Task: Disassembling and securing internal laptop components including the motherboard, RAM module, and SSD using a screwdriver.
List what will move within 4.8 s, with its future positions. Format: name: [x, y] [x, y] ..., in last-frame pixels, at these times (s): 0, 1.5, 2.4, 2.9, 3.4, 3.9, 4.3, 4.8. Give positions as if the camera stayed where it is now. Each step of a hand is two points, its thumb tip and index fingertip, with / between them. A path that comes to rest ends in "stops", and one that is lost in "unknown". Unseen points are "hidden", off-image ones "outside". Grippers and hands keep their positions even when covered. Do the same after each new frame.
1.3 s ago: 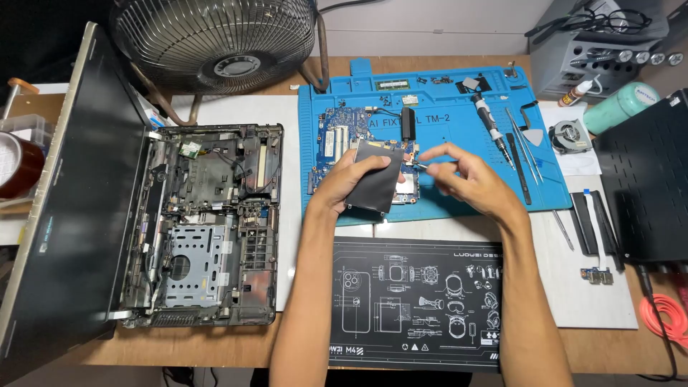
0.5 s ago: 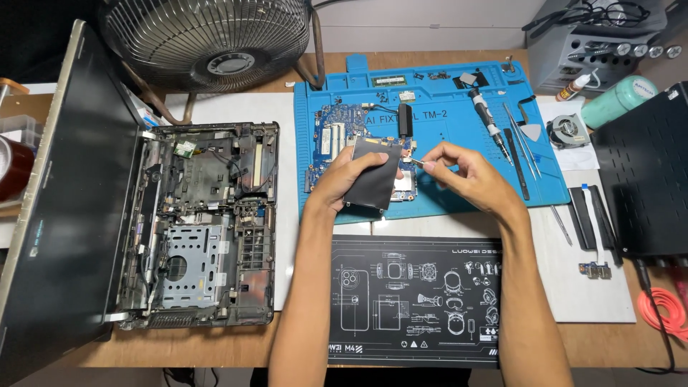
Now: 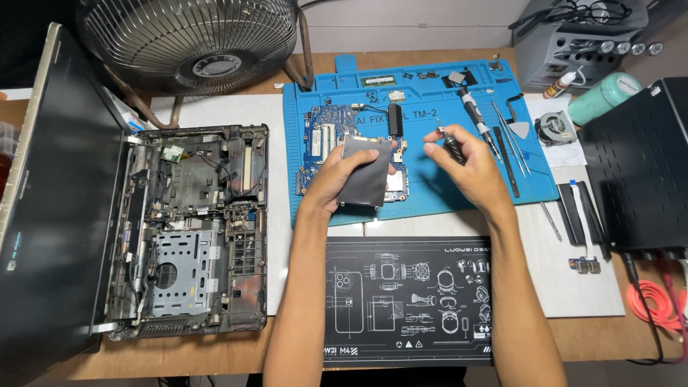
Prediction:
black and silver precision screwdriver: [454, 148] [466, 140] [461, 140] [477, 126] [472, 142] [496, 173] stops
right hand: [428, 148]/[425, 139] [455, 142]/[456, 144] [454, 134]/[450, 138] [475, 127]/[472, 120] [469, 147]/[472, 132] [448, 156]/[429, 133] [449, 152]/[433, 146] [447, 155]/[443, 157]

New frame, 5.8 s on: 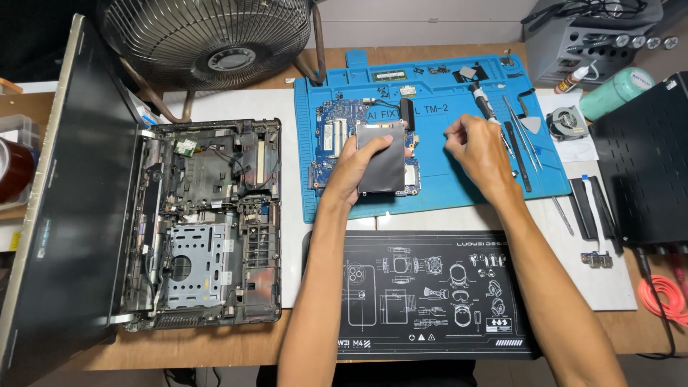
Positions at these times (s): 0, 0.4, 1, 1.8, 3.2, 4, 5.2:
black SSD with white label: [381, 156] [378, 154] [380, 153] [384, 155] [389, 141] [448, 129] [412, 132]
drive caddy with black cover: [381, 159] [378, 158] [380, 156] [384, 159] [393, 139] [451, 130] [425, 131]
left hand: [394, 139]/[378, 140] [392, 137]/[374, 139] [393, 136]/[377, 138] [399, 138]/[381, 139] [373, 117]/[396, 114] [438, 141]/[429, 102] [415, 137]/[402, 91]
right hand: [452, 139]/[450, 137] [439, 102]/[436, 103] [454, 128]/[448, 125] [454, 147]/[456, 144] [408, 136]/[424, 120] [448, 157]/[447, 136] [434, 158]/[432, 134]

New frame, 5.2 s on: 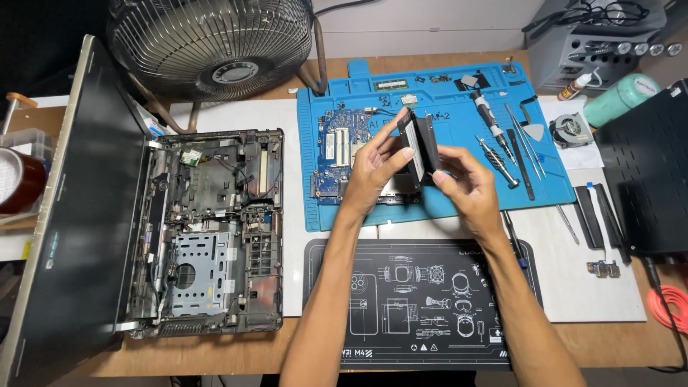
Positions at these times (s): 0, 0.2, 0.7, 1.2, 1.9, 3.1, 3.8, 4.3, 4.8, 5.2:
black SSD with white label: [412, 148] [412, 147] [401, 145] [431, 139] [509, 132] [584, 172] stops
drive caddy with black cover: [426, 146] [421, 145] [458, 139] [459, 151] [490, 145] [572, 184] stops
green RAM module: [392, 84] [392, 84] [392, 84] [392, 84] [392, 84] [392, 84] [389, 86] [392, 81] [413, 118] [420, 126]
left hand: [415, 152]/[403, 106] [414, 148]/[403, 103] [383, 134]/[393, 125] [419, 156]/[411, 123] [414, 141]/[418, 118] [366, 132]/[381, 129] [345, 136]/[350, 132] [334, 136]/[342, 128] [326, 145]/[322, 135] [332, 146]/[327, 131]
right hand: [435, 172]/[434, 147] [427, 173]/[434, 141] [497, 142]/[459, 136] [453, 153]/[450, 133] [512, 153]/[543, 132] [578, 179]/[576, 168] [394, 92]/[403, 87] [391, 81]/[405, 82] [417, 130]/[418, 132] [424, 133]/[422, 135]

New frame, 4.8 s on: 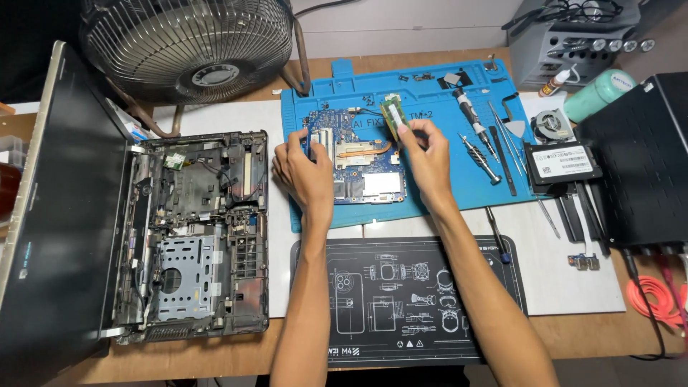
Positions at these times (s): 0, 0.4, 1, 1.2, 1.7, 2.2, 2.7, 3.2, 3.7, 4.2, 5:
green RAM module: [394, 116] [401, 124] [419, 118] [431, 115] [428, 119] [420, 124] [437, 124] [459, 121] [410, 147] [421, 127] [407, 123]
blue laptop motherboard: [356, 155] [355, 155] [363, 153] [368, 147] [368, 138] [334, 130] [337, 142] [370, 169] [364, 171] [368, 141] [348, 151]
left hand: [310, 145]/[306, 135] [316, 145]/[311, 131] [310, 135]/[312, 114] [301, 127]/[311, 106] [336, 145]/[331, 96] [306, 143]/[344, 105] [289, 135]/[360, 114] [327, 127]/[388, 134] [348, 138]/[392, 148] [351, 140]/[386, 142] [344, 167]/[368, 166]
right hand: [399, 129]/[401, 130] [406, 131]/[404, 133] [420, 128]/[414, 125] [434, 124]/[427, 125] [424, 131]/[417, 129] [418, 133]/[409, 135] [441, 131]/[442, 130] [458, 127]/[454, 127] [419, 154]/[419, 150] [425, 137]/[421, 139] [413, 132]/[415, 126]

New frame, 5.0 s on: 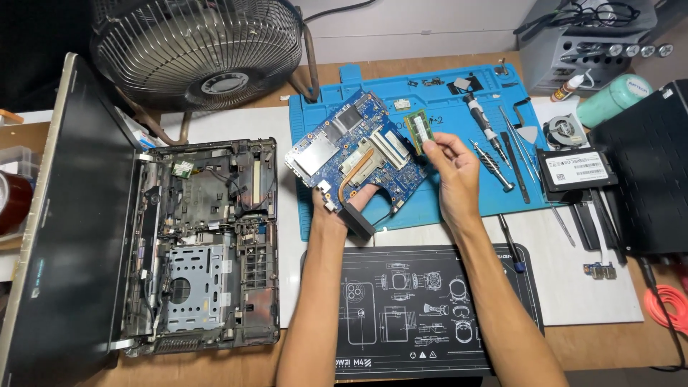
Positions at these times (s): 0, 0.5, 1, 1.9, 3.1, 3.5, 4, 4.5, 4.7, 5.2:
green RAM module: [419, 131] [403, 145] [410, 139] [453, 150] [443, 131] [416, 138] [409, 141] [403, 143] [398, 146] [397, 148]
left hand: [353, 174]/[377, 172] [350, 179]/[373, 177] [334, 178]/[355, 172] unknown
right hand: [424, 139]/[426, 133] [419, 146]/[414, 138] [426, 143]/[428, 135] [477, 132]/[470, 129] [448, 139]/[455, 122] [420, 147]/[433, 126] [414, 149]/[422, 134] [412, 151]/[415, 135] [407, 153]/[409, 137] [406, 154]/[407, 138]

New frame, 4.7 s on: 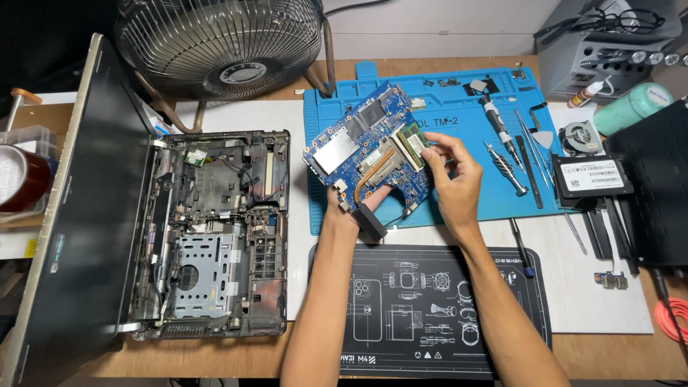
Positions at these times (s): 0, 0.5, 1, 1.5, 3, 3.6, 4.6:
left hand: [371, 141]/[381, 130] [371, 142]/[382, 131] [368, 139]/[380, 129] [370, 136]/[384, 126] [366, 136]/[383, 130] [364, 135]/[382, 129] [361, 130]/[381, 126]
right hand: [423, 150]/[426, 135] [422, 151]/[424, 135] [409, 162]/[419, 136] [411, 167]/[420, 134] stops

